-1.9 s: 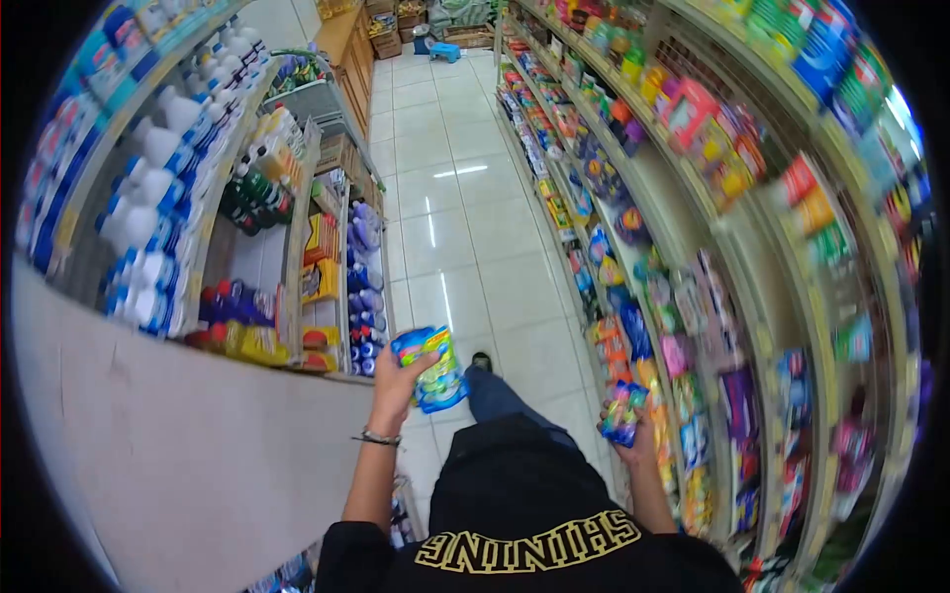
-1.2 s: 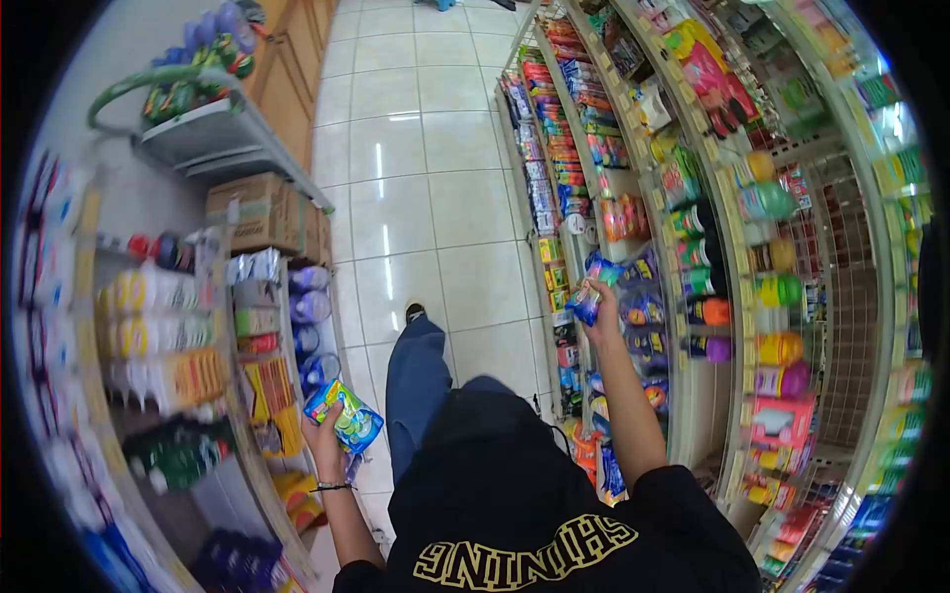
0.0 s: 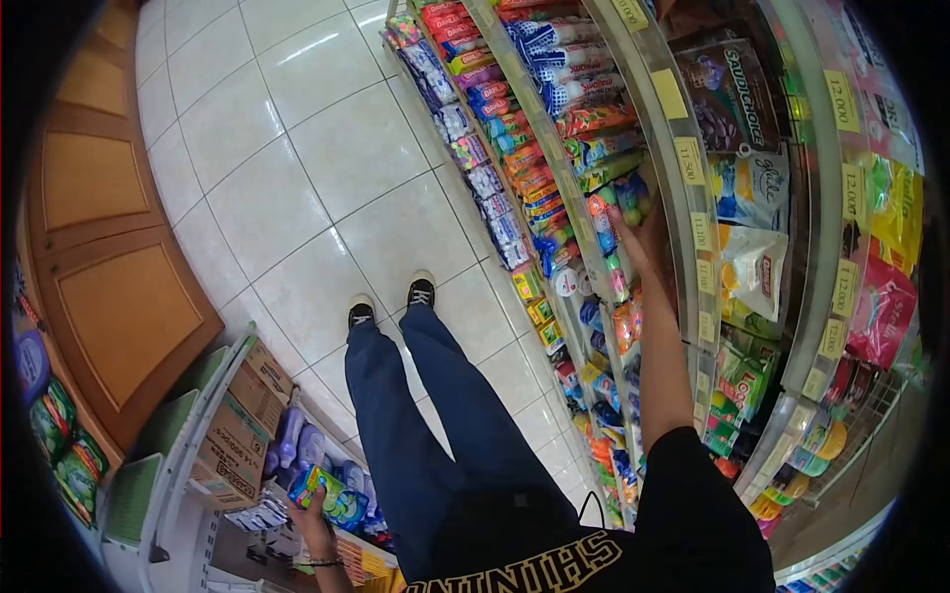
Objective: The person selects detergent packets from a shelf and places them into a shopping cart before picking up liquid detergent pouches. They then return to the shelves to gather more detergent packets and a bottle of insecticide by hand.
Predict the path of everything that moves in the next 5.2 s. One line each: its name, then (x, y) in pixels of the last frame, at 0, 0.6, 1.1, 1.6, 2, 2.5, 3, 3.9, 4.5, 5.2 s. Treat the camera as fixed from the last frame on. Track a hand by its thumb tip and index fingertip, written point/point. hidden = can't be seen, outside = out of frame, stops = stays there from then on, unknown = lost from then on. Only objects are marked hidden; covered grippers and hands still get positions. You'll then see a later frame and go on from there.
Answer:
blue and green Bio detergent pouch: (330, 497) (443, 546) outside outside outside outside outside outside outside (659, 585)
left hand: (320, 490)/(305, 480) (439, 505)/(415, 467) outside/(649, 581) outside outside outside outside outside outside/(641, 592) (658, 582)/(661, 579)
right hand: (614, 213)/(653, 193) (591, 507)/(603, 486) outside/(627, 588) outside outside outside outside outside outside outside/(645, 590)

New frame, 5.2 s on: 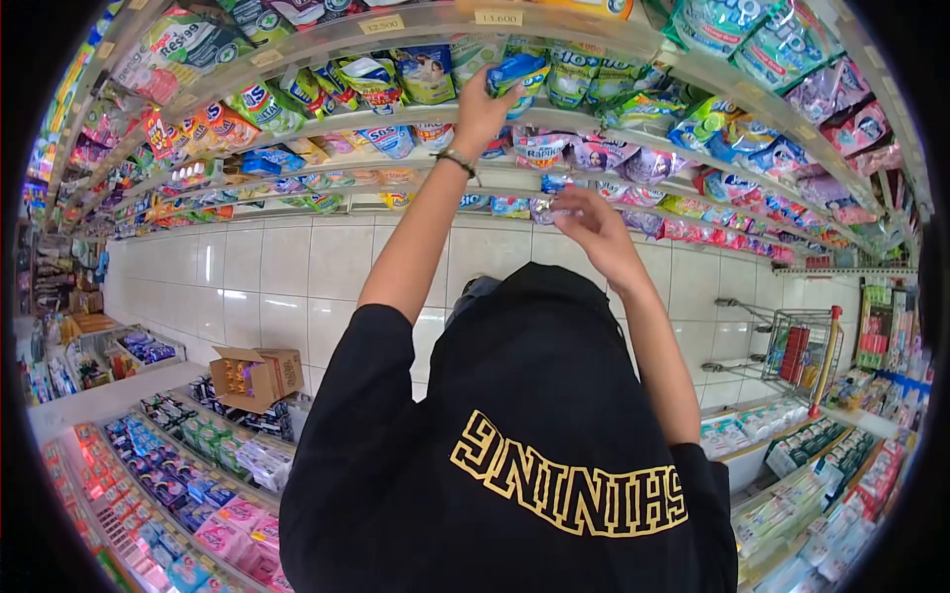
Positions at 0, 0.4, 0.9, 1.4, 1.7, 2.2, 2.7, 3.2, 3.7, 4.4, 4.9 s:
blue and green Bio detergent pouch: (518, 80) (527, 64) (529, 73) (529, 74) (524, 69) (526, 58) (558, 70) hidden hidden hidden hidden
left hand: (523, 86)/(511, 71) (524, 58)/(516, 54) (508, 87)/(505, 76) (521, 82)/(507, 67) (518, 70)/(501, 68) (539, 70)/(528, 74) (534, 129)/(528, 124) (591, 272)/(587, 254) (629, 314)/(619, 310) (830, 368)/(826, 365) (831, 364)/(829, 362)
right hand: (559, 219)/(563, 194) (615, 265)/(610, 251) (621, 289)/(617, 273) (619, 303)/(617, 287) (621, 301)/(618, 287) (628, 308)/(625, 294) (679, 337)/(684, 321) (833, 529)/(844, 521) (875, 470)/(882, 469) (846, 395)/(846, 395) (831, 369)/(838, 358)

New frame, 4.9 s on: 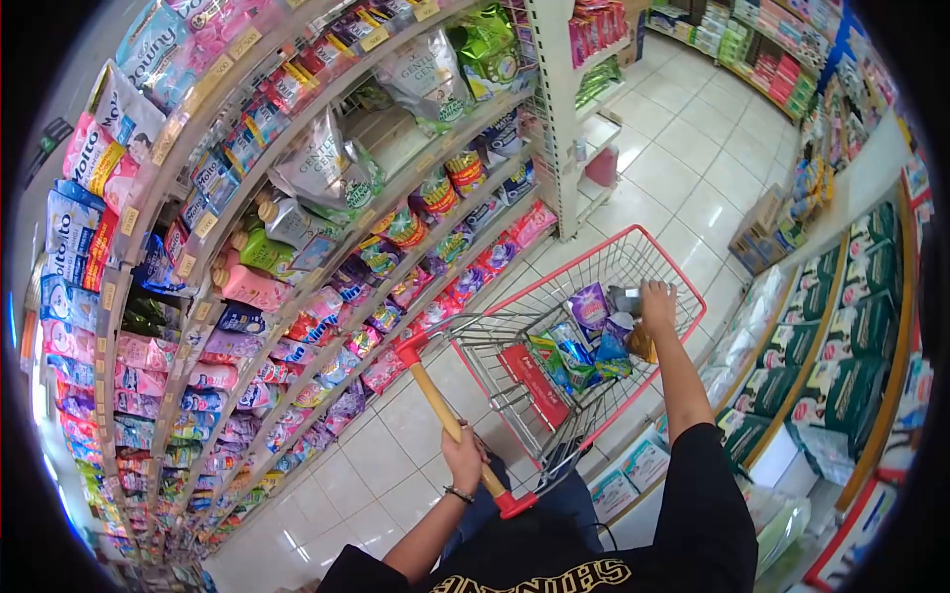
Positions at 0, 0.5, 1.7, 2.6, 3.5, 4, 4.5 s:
red-trimmed shopping cart: (572, 344) (587, 333) (644, 296) stops
silver Gentle Gen detergent pouch: (626, 301) (638, 285) (451, 195) (383, 127) (378, 113) (385, 112) (403, 115)
left hand: (467, 426)/(466, 425) (479, 408)/(476, 405) (431, 224)/(365, 176) (385, 134)/(355, 125) (382, 125)/(352, 117) (377, 112)/(360, 113) (377, 121)/(362, 122)
right hand: (647, 312)/(645, 281) (666, 271)/(661, 268) (406, 117)/(422, 111) (359, 117)/(345, 104) (363, 78)/(365, 75) (353, 106)/(371, 89) (385, 127)/(395, 115)

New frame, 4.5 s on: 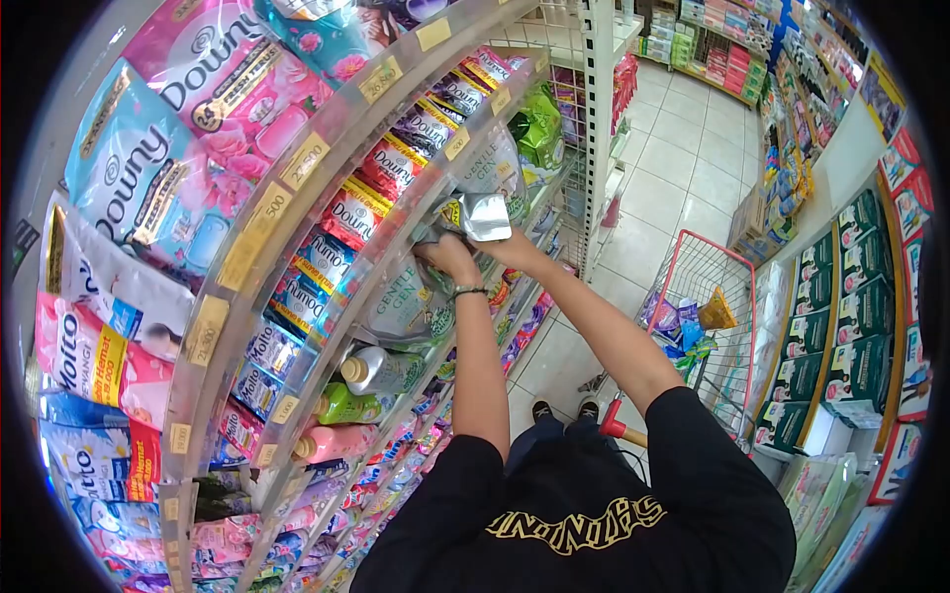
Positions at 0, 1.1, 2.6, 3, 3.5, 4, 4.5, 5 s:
silver Gentle Gen detergent pouch: (465, 219) (441, 221) (415, 216) (407, 217) (412, 213) (396, 210) (406, 208) (433, 216)
silver Gentle Gen detergent pouch: (494, 166) (494, 166) (494, 166) (479, 172) (483, 171) (476, 188) (471, 184) (468, 173)
left hand: (444, 233)/(417, 232) (432, 222)/(417, 228) (433, 220)/(401, 242) (437, 226)/(394, 259) (438, 215)/(397, 251) (429, 217)/(402, 242) (428, 211)/(404, 214) (428, 206)/(437, 198)
right hand: (469, 246)/(469, 226) (433, 237)/(444, 208) (445, 221)/(459, 196) (483, 185)/(513, 167) (494, 184)/(500, 173) (496, 189)/(497, 173) (479, 188)/(487, 168) (465, 199)/(505, 179)

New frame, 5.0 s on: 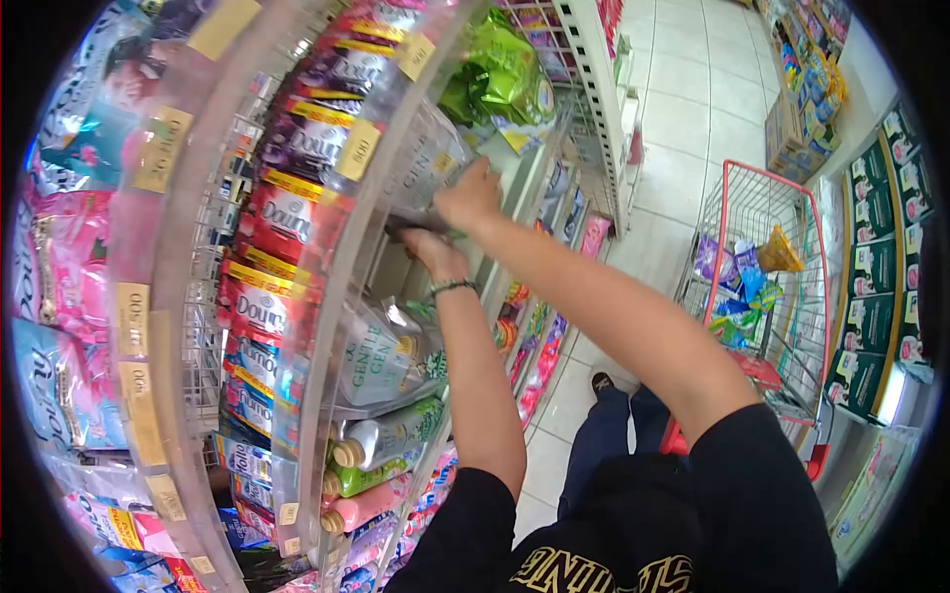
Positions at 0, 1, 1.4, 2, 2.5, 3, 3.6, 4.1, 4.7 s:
red-trimmed shopping cart: (757, 289) (776, 320) (775, 308) (808, 311) (811, 312) (840, 303) (800, 287) (767, 301) (735, 263)
flat green package with blue top: hidden (723, 333) (723, 333) (723, 333) (736, 329) (821, 451) (806, 475) (803, 473) (820, 479)
green SOS dish soap pouch: hidden hidden hidden hidden hidden (839, 320) (744, 322) (735, 315) (839, 425)
left hand: (394, 217)/(408, 200) (700, 442)/(704, 431) (751, 393)/(752, 382) (727, 335)/(727, 322) (741, 322)/(741, 318) (857, 434)/(850, 429) (726, 333)/(718, 319) (722, 320)/(716, 314) (824, 436)/(823, 416)
right hand: (433, 200)/(481, 154) (876, 372)/(878, 360) (806, 443)/(810, 436) (805, 441)/(811, 433) (801, 447)/(807, 442) (850, 446)/(842, 424) (824, 470)/(832, 443) (826, 468)/(826, 447) (855, 496)/(851, 485)

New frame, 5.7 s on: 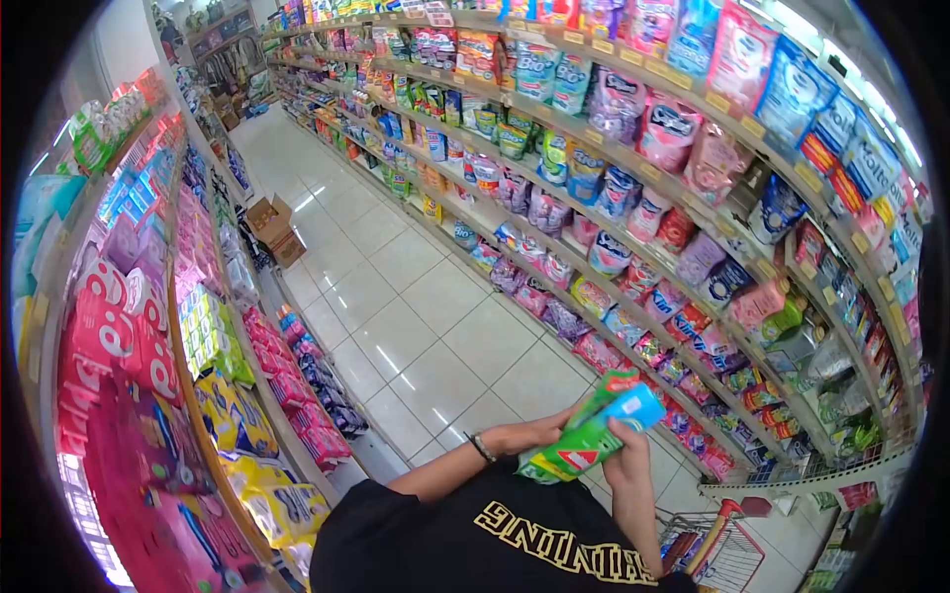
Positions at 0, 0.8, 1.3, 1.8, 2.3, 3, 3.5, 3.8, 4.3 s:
flat green package with blue top: (601, 434) (451, 263) (380, 207) (412, 174) (369, 169) (378, 180) (427, 141) (440, 124) (418, 160)
green SOS dish soap pouch: (579, 423) (403, 280) (355, 248) (369, 179) (364, 158) (387, 168) (432, 129) (451, 116) (409, 137)
left hand: (561, 437)/(597, 401) (382, 264)/(418, 274) (341, 264)/(363, 260) (360, 190)/(373, 195) (353, 154)/(371, 161) (356, 174)/(378, 171) (415, 132)/(424, 114) (431, 120)/(440, 112) (398, 135)/(415, 135)
right hand: (618, 417)/(617, 393) (455, 252)/(460, 247) (374, 198)/(375, 201) (416, 160)/(409, 170) (374, 159)/(374, 164) (386, 169)/(394, 174) (422, 148)/(430, 138) (440, 128)/(448, 123) (423, 153)/(430, 155)

